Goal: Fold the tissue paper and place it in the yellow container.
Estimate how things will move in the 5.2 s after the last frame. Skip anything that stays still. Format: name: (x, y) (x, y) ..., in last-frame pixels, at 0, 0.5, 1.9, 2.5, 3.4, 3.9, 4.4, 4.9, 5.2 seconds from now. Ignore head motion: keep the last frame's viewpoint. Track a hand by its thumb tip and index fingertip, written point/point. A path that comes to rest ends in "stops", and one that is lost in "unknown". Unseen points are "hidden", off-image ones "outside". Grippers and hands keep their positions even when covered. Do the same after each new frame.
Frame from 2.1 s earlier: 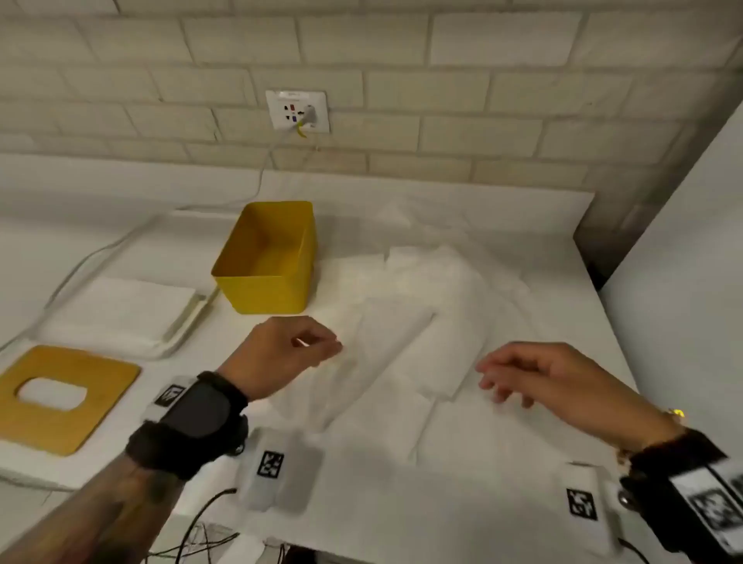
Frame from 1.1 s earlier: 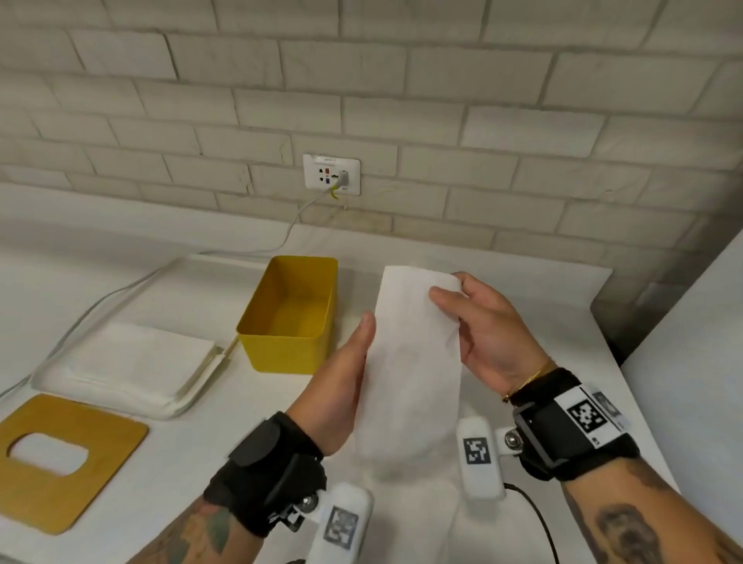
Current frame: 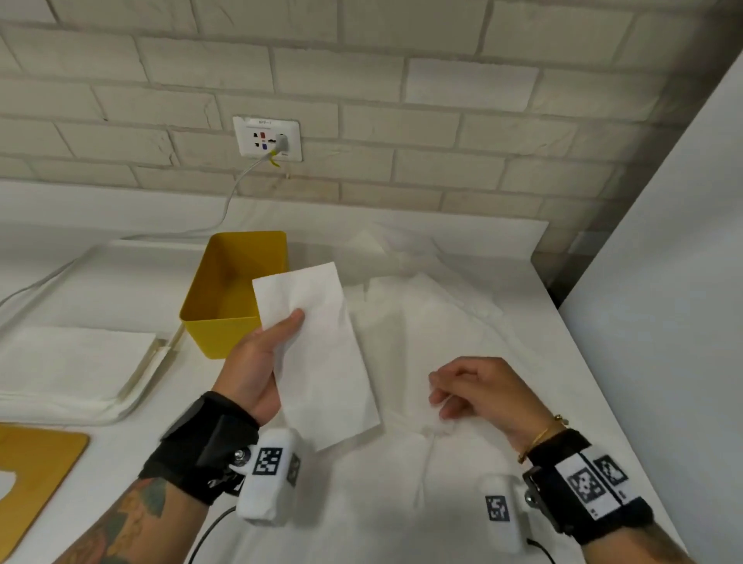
stack of folded white tissues: (318, 352) (316, 374) (370, 369) (353, 354) (313, 375) (312, 382) (304, 371) (314, 377) (313, 383)
white tissue sheet: (441, 343) (431, 359) (378, 370) hidden hidden hidden hidden hidden hidden
white tissue sheet: hidden hidden hidden hidden (405, 332) (405, 332) (414, 268) (445, 304) (444, 350)
left hand: (302, 314)/(317, 303) (303, 333)/(315, 321) (333, 318)/(363, 324) (324, 304)/(351, 309) (274, 327)/(297, 325) (273, 336)/(298, 337) (268, 326)/(288, 326) (281, 330)/(302, 331) (280, 334)/(302, 336)
right hand: (434, 380)/(433, 388) (462, 337)/(467, 342) (404, 327)/(409, 326) (362, 359)/(378, 343) (416, 315)/(429, 287) (417, 324)/(428, 290) (437, 214)/(446, 206) (495, 286)/(505, 284) (491, 335)/(503, 322)

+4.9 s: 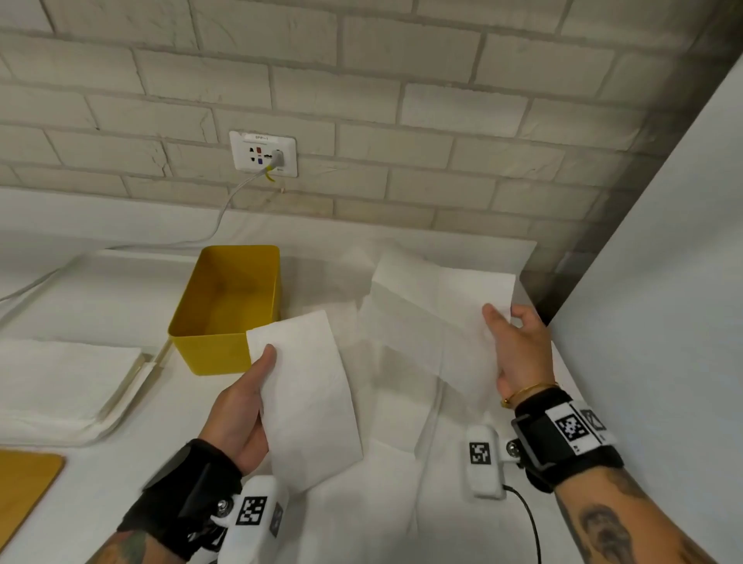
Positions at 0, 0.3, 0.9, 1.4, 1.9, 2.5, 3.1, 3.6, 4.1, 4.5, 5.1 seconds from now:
stack of folded white tissues: (306, 397) (305, 402) (300, 400) (309, 392) (339, 385) (335, 385) (304, 377) (290, 378) (297, 379) (301, 364) (337, 376)
white tissue sheet: (439, 323) (437, 368) (427, 388) (421, 360) (344, 383) hidden hidden hidden hidden hidden hidden
white tissue sheet: hidden hidden hidden hidden hidden hidden (396, 374) (396, 374) (395, 372) (376, 311) (338, 376)
left hand: (274, 347)/(295, 349) (273, 352)/(295, 354) (266, 351)/(286, 350) (276, 345)/(297, 344) (283, 331)/(324, 333) (312, 338)/(332, 341) (275, 336)/(290, 330) (261, 338)/(274, 331) (271, 337)/(285, 332) (281, 322)/(298, 320) (280, 313)/(334, 317)
right hand: (487, 305)/(497, 304) (484, 354)/(495, 341) (459, 360)/(446, 355) (425, 332)/(429, 327) (357, 348)/(361, 345) (345, 364)/(353, 360) (417, 345)/(426, 347) (403, 337)/(430, 321) (399, 346)/(407, 337) (395, 286)/(399, 271) (353, 306)/(354, 299)

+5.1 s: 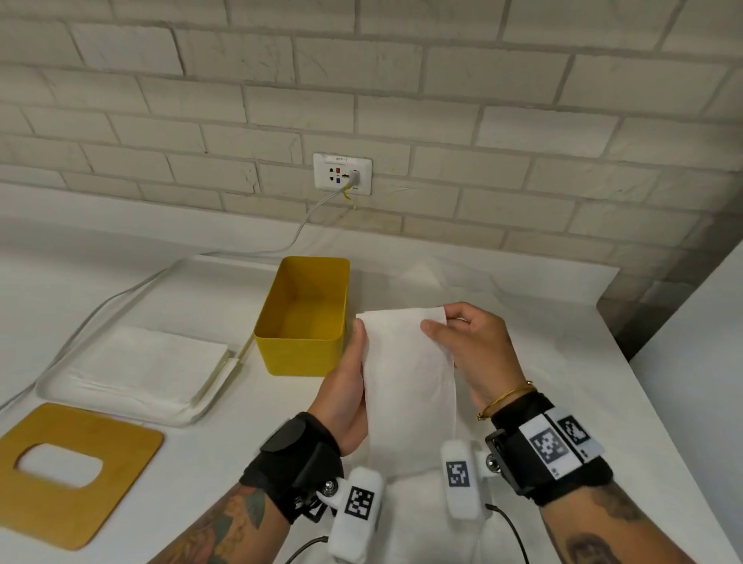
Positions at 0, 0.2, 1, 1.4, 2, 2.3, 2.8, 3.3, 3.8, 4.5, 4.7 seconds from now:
stack of folded white tissues: (407, 390) (409, 387) (376, 376) (372, 377) (395, 380) (399, 390) (385, 380) (356, 396) (284, 389) (290, 370) (299, 388)
white tissue sheet: hidden hidden (465, 399) (461, 357) (415, 388) (400, 390) hidden hidden hidden hidden hidden
left hand: (358, 323)/(407, 332) (387, 336)/(412, 338) (343, 326)/(360, 331) (341, 330)/(357, 332) (370, 333)/(391, 339) (347, 325)/(391, 334) (360, 326)/(385, 334) (342, 338)/(361, 339) (267, 414)/(271, 367) (275, 382)/(285, 367) (290, 397)/(286, 375)
right hand: (425, 323)/(426, 316) (420, 319)/(426, 315) (476, 377)/(485, 396) (481, 351)/(488, 348) (425, 318)/(422, 315) (424, 325)/(420, 325) (398, 398)/(411, 375) (372, 373)/(368, 356) (308, 391)/(295, 362) (312, 380)/(306, 357) (318, 400)/(309, 392)

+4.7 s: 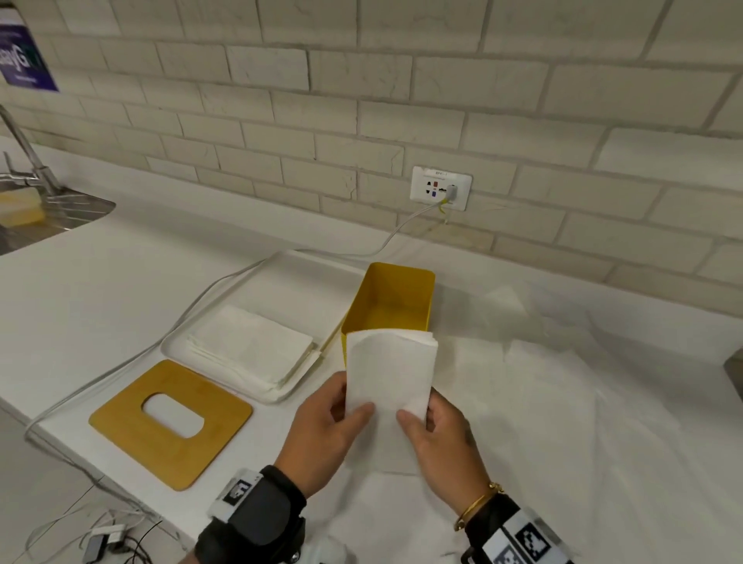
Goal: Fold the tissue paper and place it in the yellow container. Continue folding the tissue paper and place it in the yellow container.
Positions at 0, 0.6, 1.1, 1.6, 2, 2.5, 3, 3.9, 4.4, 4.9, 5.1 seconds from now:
yellow container: (391, 301) (391, 301) (391, 301) (391, 301) (383, 320) (353, 356) (351, 350) (351, 361) (358, 366) stops
stack of folded white tissues: (389, 393) (349, 426) (355, 416) (396, 412) (449, 359) (368, 342) (351, 357) (360, 364) stops
left hand: (374, 399)/(372, 377) (337, 435)/(333, 434) (339, 419)/(343, 414) (354, 347)/(354, 330) (350, 322)/(347, 316) (310, 362)/(321, 373) (309, 365)/(316, 376) (291, 364)/(301, 377) (381, 346)/(388, 341) (515, 463)/(507, 452) (526, 473)/(518, 454)
right hand: (398, 408)/(392, 398) (391, 428)/(380, 421) (404, 420)/(391, 418) (402, 390)/(391, 382) (465, 352)/(462, 334) (386, 332)/(384, 329) (364, 357)/(372, 354) (389, 303)/(398, 276) (563, 401)/(558, 396) (582, 431)/(599, 415) (574, 426)/(604, 417)

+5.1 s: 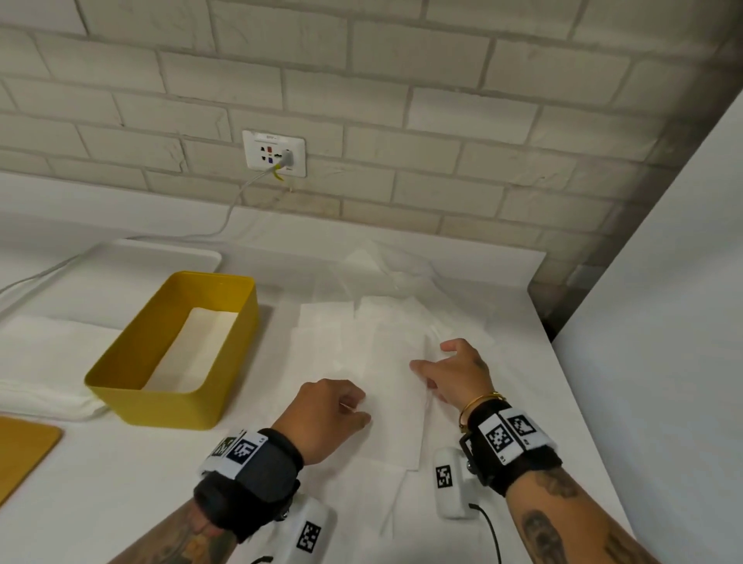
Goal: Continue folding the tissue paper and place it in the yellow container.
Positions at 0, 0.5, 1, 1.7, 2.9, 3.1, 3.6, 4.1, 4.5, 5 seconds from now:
stack of folded white tissues: (391, 393) (405, 362) (356, 403) (318, 410) (330, 410) (326, 410) (314, 397) (352, 393) (331, 384) (304, 392)
white tissue sheet: hidden hidden hidden (404, 383) (381, 391) (381, 396) (370, 377) (355, 394) hidden hidden
left hand: (366, 413)/(363, 398) (386, 373)/(367, 360) (346, 354)/(357, 358) (299, 359)/(308, 352) (319, 350)/(342, 348) (318, 351)/(341, 347) (312, 342)/(333, 334) (302, 327)/(339, 334) (290, 325)/(317, 333) (267, 342)/(291, 341)
right hand: (408, 361)/(435, 348) (421, 348)/(417, 338) (378, 399)/(371, 402) (384, 359)/(369, 338) (382, 340)/(386, 339) (378, 353)/(378, 350) (390, 324)/(382, 320) (356, 333)/(354, 335) (346, 400)/(359, 373) (437, 350)/(437, 364)

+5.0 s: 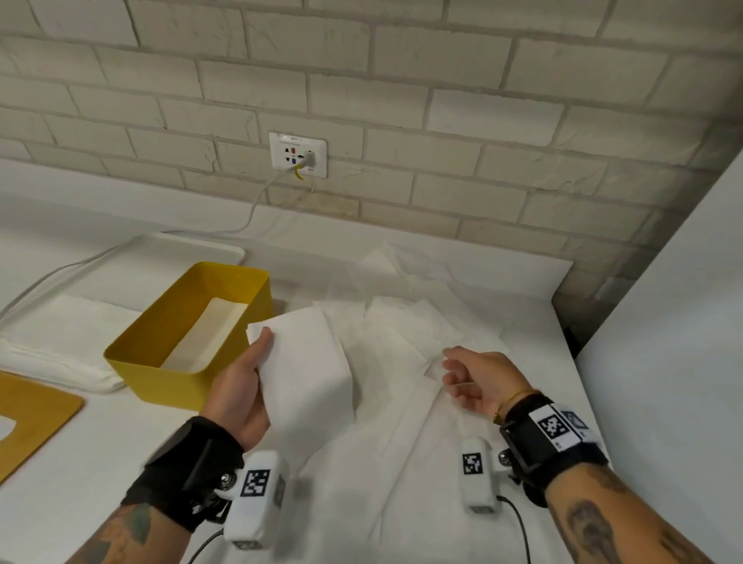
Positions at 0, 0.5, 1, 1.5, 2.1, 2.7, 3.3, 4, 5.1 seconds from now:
stack of folded white tissues: (304, 384) (302, 384) (316, 359) (346, 376) (316, 368) (306, 374) (309, 375) (350, 371) (309, 370)
white tissue sheet: (406, 378) (423, 335) (373, 309) (346, 364) hidden hidden hidden hidden hidden
white tissue sheet: hidden hidden hidden hidden (399, 362) (397, 372) (353, 350) (349, 371) hidden
left hand: (270, 330)/(295, 332) (263, 331)/(285, 333) (294, 309)/(321, 315) (284, 300)/(339, 313) (284, 306)/(306, 313) (274, 319)/(296, 322) (303, 313)/(330, 314) (321, 314)/(349, 319) (277, 312)/(298, 315)
right hand: (444, 354)/(443, 368) (447, 312)/(452, 314) (406, 287)/(396, 259) (360, 326)/(362, 316) (359, 448)/(367, 430) (419, 339)/(428, 338) (382, 307)/(376, 297) (364, 310)/(364, 307) (419, 373)/(432, 379)

